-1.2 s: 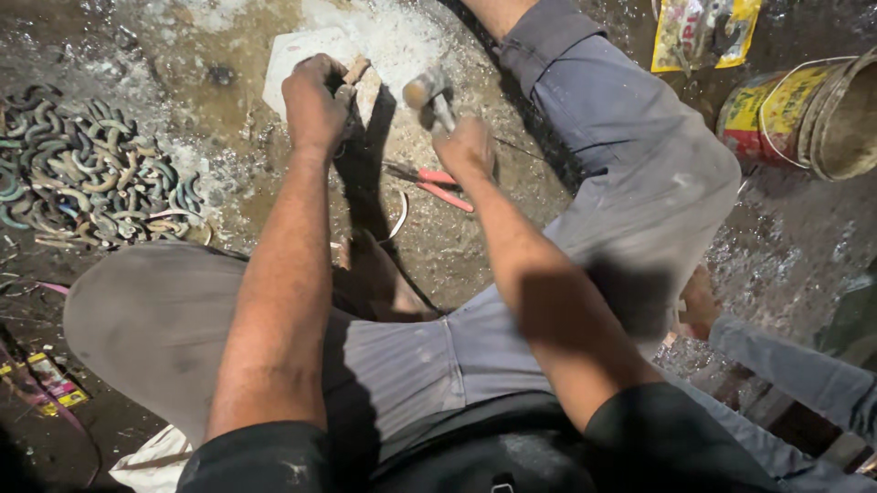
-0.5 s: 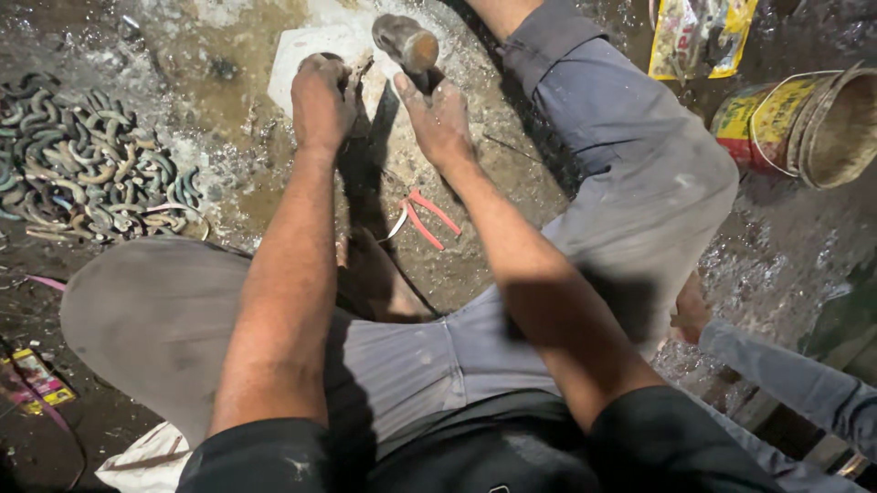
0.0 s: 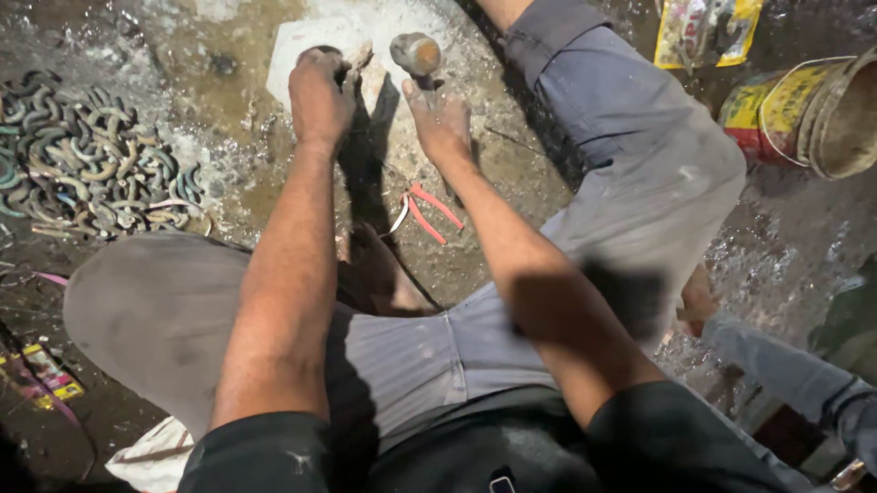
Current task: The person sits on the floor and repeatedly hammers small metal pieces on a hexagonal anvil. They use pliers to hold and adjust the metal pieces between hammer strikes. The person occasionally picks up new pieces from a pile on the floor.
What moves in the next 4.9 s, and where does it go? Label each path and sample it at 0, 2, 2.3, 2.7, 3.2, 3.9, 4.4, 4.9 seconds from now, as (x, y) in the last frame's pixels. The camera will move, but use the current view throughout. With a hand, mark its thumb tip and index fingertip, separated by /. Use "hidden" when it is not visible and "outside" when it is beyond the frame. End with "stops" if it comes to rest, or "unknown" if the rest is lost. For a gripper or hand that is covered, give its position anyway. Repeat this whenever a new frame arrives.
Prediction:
small steel hammer: (419, 66) hidden hidden hidden hidden hidden (418, 145) (418, 145)
short curved metal piece: (359, 60) hidden hidden (324, 47) (325, 42) (329, 41) (350, 52) (299, 33)
right hand: (405, 89)/(420, 104) (374, 89)/(375, 83) (364, 84)/(365, 74) (348, 76)/(350, 57) (355, 72)/(358, 76) (351, 64)/(356, 52) (358, 22)/(358, 22) (338, 98)/(330, 108)

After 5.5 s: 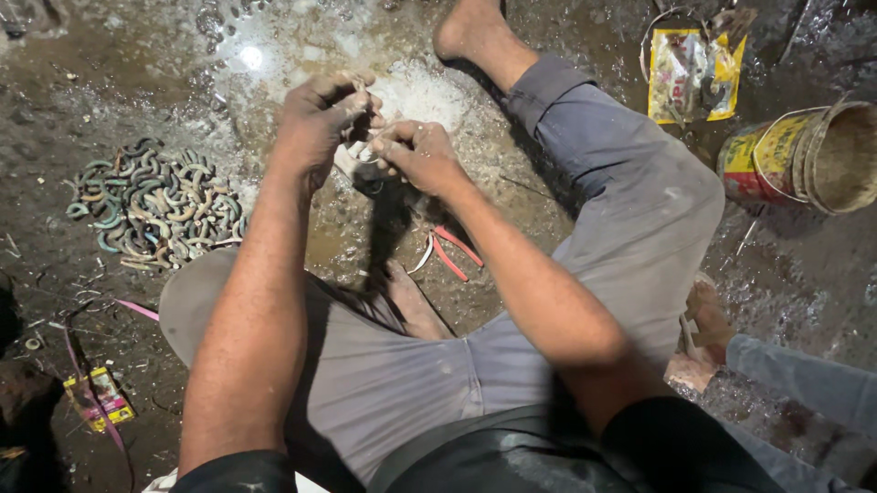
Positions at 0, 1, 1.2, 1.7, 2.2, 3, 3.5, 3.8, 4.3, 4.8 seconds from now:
short curved metal piece: (362, 92) (362, 96) (376, 104) (377, 109) (379, 110) (314, 132) (239, 158) (362, 125) (343, 134) hidden
left hand: (359, 96)/(363, 79) (362, 104)/(364, 98) (371, 117)/(376, 104) (369, 118)/(370, 112) (375, 114)/(376, 107) unknown
right hand: (380, 148)/(377, 152) (380, 139)/(377, 141) (390, 109)/(387, 96) (456, 42)/(455, 50) (580, 11)/(586, 15) (486, 32)/(493, 23) (459, 147)/(459, 143) (488, 156)/(486, 150) (475, 158)/(477, 154) (484, 117)/(487, 107)

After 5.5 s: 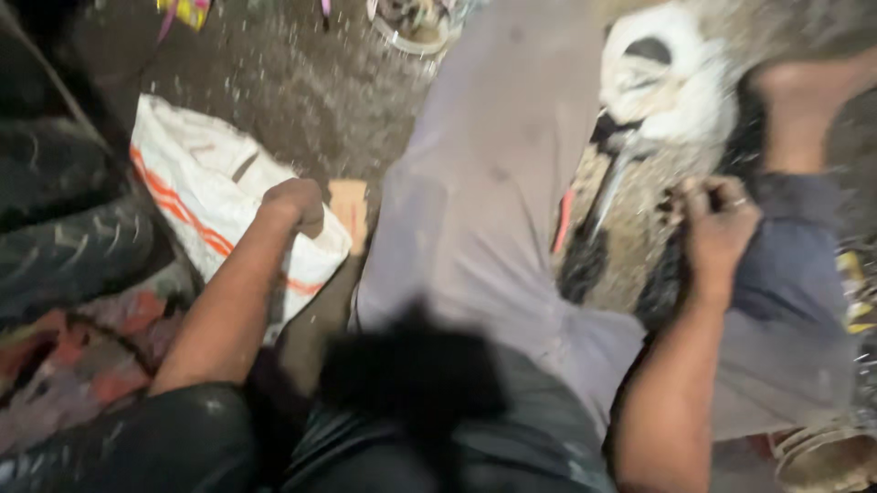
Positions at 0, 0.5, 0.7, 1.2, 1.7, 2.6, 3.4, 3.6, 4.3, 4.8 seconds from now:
small steel hammer: (612, 171) (612, 171) (612, 171) (612, 171) (612, 171) (587, 245) (564, 213) (606, 201) (680, 196) (654, 188)
curved brown metal piece: hidden hidden hidden outside outside (705, 104) (613, 152) stops
left hand: (316, 219)/(312, 208) (377, 11)/outside outside outside outside (706, 98)/(712, 99) (604, 155)/(606, 147) stops
right hand: (687, 180)/(690, 187) (753, 214)/(772, 203) (785, 221)/(813, 208) (738, 188)/(758, 171) (744, 195)/(836, 175) (609, 241)/(624, 229) (557, 243)/(566, 247) (604, 214)/(598, 225) (657, 206)/(633, 222) (645, 190)/(620, 215)

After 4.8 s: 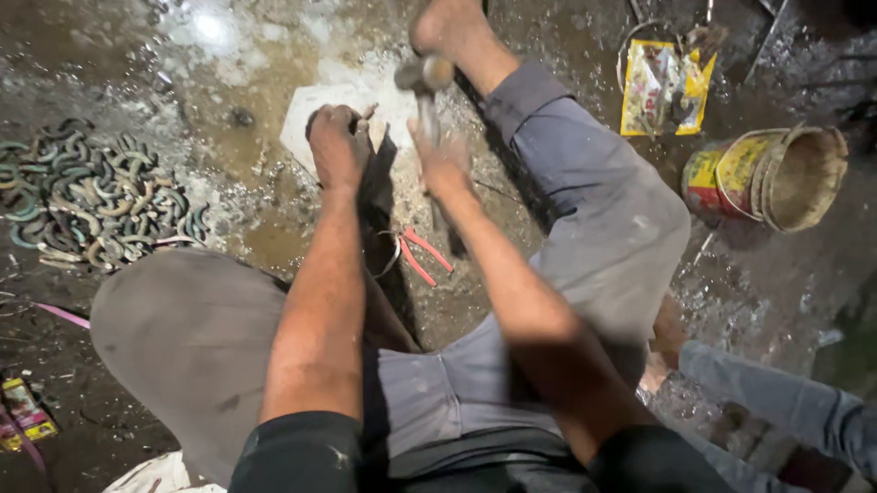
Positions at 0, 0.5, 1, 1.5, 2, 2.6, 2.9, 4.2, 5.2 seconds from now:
small steel hammer: (426, 99) (403, 119) (448, 54) (417, 73) (406, 120) (404, 123) (450, 62) (402, 109) (398, 93)
right hand: (407, 120)/(417, 152) (388, 138)/(396, 158) (414, 93)/(427, 102) (404, 108)/(412, 142) (398, 137)/(402, 160) (398, 141)/(412, 156) (425, 108)/(435, 114) (396, 140)/(408, 154) (392, 127)/(406, 123)

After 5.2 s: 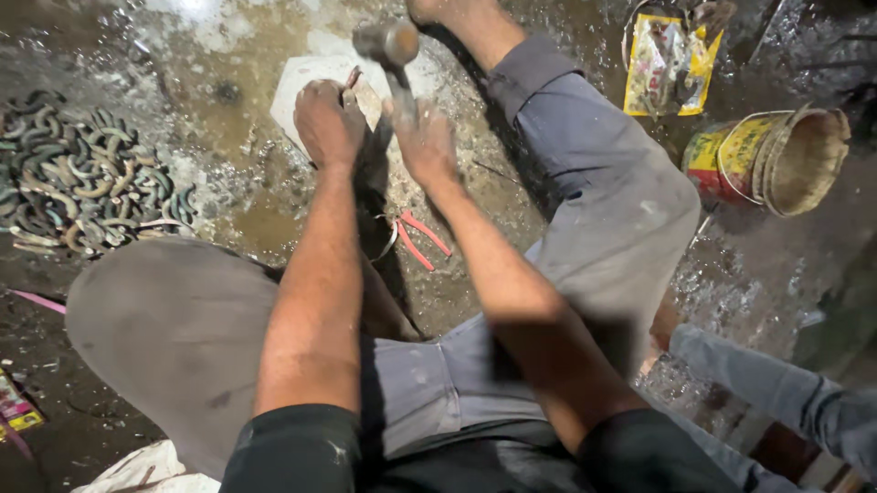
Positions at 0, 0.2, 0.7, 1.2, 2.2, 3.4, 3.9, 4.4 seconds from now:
small steel hammer: (393, 66) (408, 59) (423, 131) (436, 167) (453, 164) stops
curved brown metal piece: (351, 79) (355, 86) (342, 69) (311, 85) hidden (286, 48) (294, 54) (356, 82)
left hand: (349, 99)/(341, 94) (348, 100)/(340, 96) (336, 85)/(328, 81) (307, 79)/(296, 75) (284, 36)/(266, 34) (298, 52)/(285, 48) (311, 59)/(291, 57) (353, 95)/(355, 73)
right hand: (387, 103)/(402, 99) (390, 99)/(406, 112) (417, 161)/(430, 175) (431, 180)/(434, 190) (363, 119)/(370, 111) (365, 126)/(364, 122) (370, 120)/(373, 118) (372, 98)/(378, 91)

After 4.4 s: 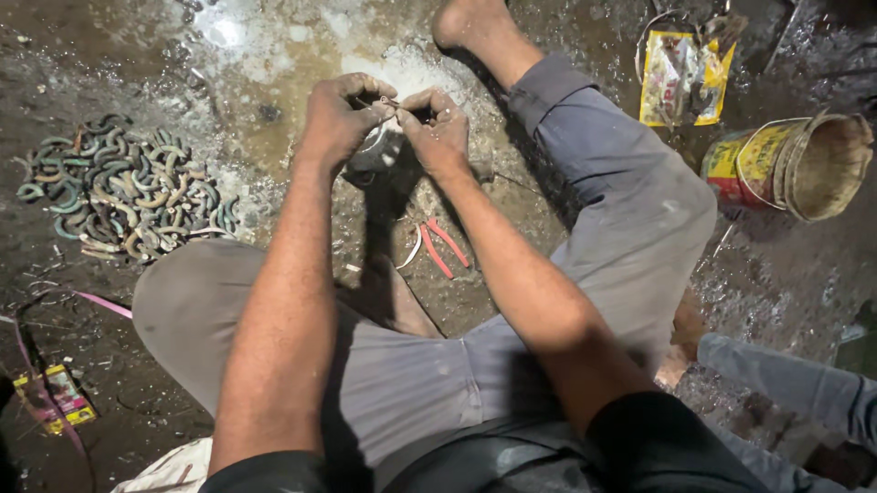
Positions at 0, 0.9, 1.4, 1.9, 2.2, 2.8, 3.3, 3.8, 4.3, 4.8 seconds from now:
small steel hammer: (478, 175) (471, 200) (463, 187) (411, 131) (435, 106) (440, 107) (413, 133) (416, 131) (422, 98) (438, 81)
curved brown metal piece: (388, 104) (379, 117) (385, 122) (378, 125) (384, 123) (384, 126) (379, 120) (379, 119) (381, 114) (382, 109)
left hand: (386, 114)/(388, 96) (369, 120)/(364, 118) (374, 127)/(366, 124) (378, 132)/(370, 128) (377, 129)/(369, 124) (380, 132)/(372, 128) (377, 130)/(368, 124) (379, 125)/(368, 120) (378, 127)/(368, 120) (368, 109)/(367, 112)
right hand: (401, 117)/(406, 111) (464, 220)/(481, 210) (453, 198)/(461, 206) (404, 145)/(416, 151) (429, 147)/(419, 121) (421, 118)/(439, 133) (398, 147)/(407, 143) (406, 144)/(417, 143) (403, 118)/(407, 119) (416, 110)/(420, 124)

